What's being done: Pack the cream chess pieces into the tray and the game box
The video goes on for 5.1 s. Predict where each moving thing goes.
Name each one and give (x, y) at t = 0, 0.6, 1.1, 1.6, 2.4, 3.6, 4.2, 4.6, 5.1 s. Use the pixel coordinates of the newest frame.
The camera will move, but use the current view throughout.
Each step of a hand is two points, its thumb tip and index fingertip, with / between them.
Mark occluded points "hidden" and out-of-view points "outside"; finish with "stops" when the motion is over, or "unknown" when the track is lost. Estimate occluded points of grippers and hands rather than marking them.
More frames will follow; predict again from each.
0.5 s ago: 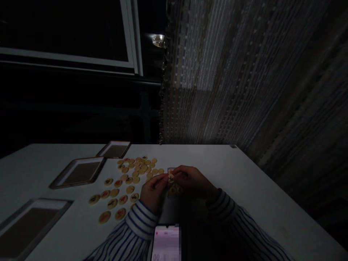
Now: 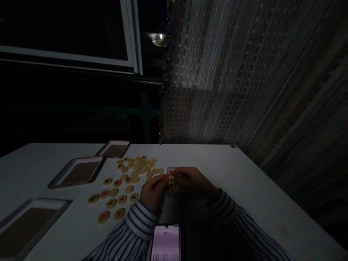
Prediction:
cream chess piece with black character: (171, 178) (169, 177) (170, 178) (169, 180) (170, 178) (170, 178) (170, 178) (182, 169) (190, 171)
right hand: (175, 179)/(169, 177) (174, 179)/(170, 175) (175, 179)/(169, 176) (173, 179)/(168, 177) (171, 181)/(169, 177) (172, 178)/(167, 175) (171, 185)/(169, 175) (184, 174)/(181, 166) (191, 174)/(188, 170)

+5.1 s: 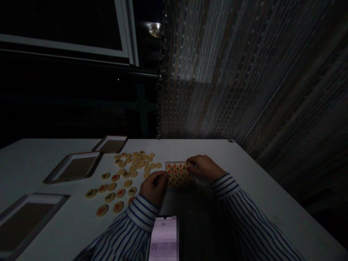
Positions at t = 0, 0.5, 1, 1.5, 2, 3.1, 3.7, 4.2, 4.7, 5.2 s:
left hand: (167, 175)/(167, 174) (168, 176)/(168, 175) (168, 176)/(168, 175) (167, 176)/(167, 175) (168, 176)/(168, 175) (168, 176)/(168, 176) (169, 176)/(168, 176) (169, 177)/(168, 176) (170, 179)/(171, 178) (172, 181)/(174, 181)

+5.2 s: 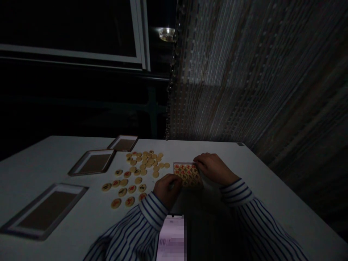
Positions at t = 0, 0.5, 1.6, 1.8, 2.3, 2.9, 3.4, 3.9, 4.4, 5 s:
cream chess piece with black character: (107, 187) (107, 187) (107, 187) (107, 187) (107, 187) (107, 187) (108, 185) (106, 178) (112, 174) (143, 168)
left hand: (180, 181)/(182, 181) (179, 181)/(180, 182) (121, 165)/(122, 165) (108, 166)/(110, 166) (103, 176)/(108, 173) (110, 189)/(112, 182) (110, 187)/(112, 182) (113, 179)/(112, 177) (122, 176)/(116, 173) (150, 170)/(143, 166)
right hand: (197, 162)/(194, 162) (200, 160)/(195, 157) (189, 166)/(183, 161) (182, 165)/(177, 160) (162, 150)/(156, 145) (138, 183)/(133, 178) (137, 186)/(132, 182) (139, 184)/(133, 180) (152, 171)/(146, 167) (178, 158)/(173, 154)

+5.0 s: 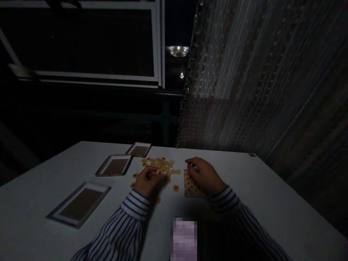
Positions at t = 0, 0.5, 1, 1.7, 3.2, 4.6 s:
cream chess piece with black character: (159, 173) (177, 167) (185, 177) stops
left hand: (165, 176)/(158, 171) (183, 170)/(176, 166) (190, 180)/(184, 177) stops
right hand: (190, 166)/(185, 162) (199, 161)/(195, 157) (199, 168)/(193, 164) (192, 177)/(187, 177) stops

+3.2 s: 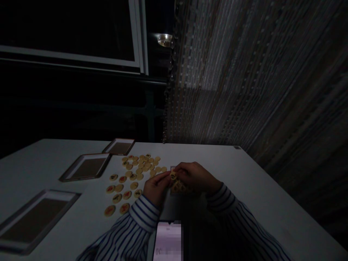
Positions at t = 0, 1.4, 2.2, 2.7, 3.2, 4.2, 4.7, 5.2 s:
cream chess piece with black character: (173, 175) (173, 175) (172, 176) (172, 176) (179, 169) (187, 171) (188, 173) (188, 174)
right hand: (179, 174)/(174, 172) (179, 175)/(172, 172) (176, 179)/(171, 172) (174, 179)/(170, 173) (180, 173)/(177, 166) (188, 173)/(186, 169) stops

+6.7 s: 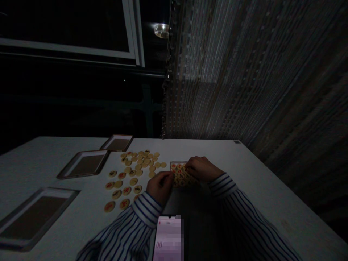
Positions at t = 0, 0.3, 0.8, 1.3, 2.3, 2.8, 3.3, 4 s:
left hand: (173, 176)/(174, 175) (172, 176)/(173, 175) (172, 175)/(173, 174) (172, 176)/(173, 175) (171, 176)/(172, 177) (120, 159)/(120, 159) (108, 168)/(109, 164) (114, 173)/(117, 168)
right hand: (189, 170)/(187, 170) (189, 168)/(186, 167) (194, 161)/(191, 160) (195, 164)/(192, 163) (192, 159)/(188, 160) (186, 158)/(181, 156) (147, 160)/(145, 158) (134, 180)/(132, 178)

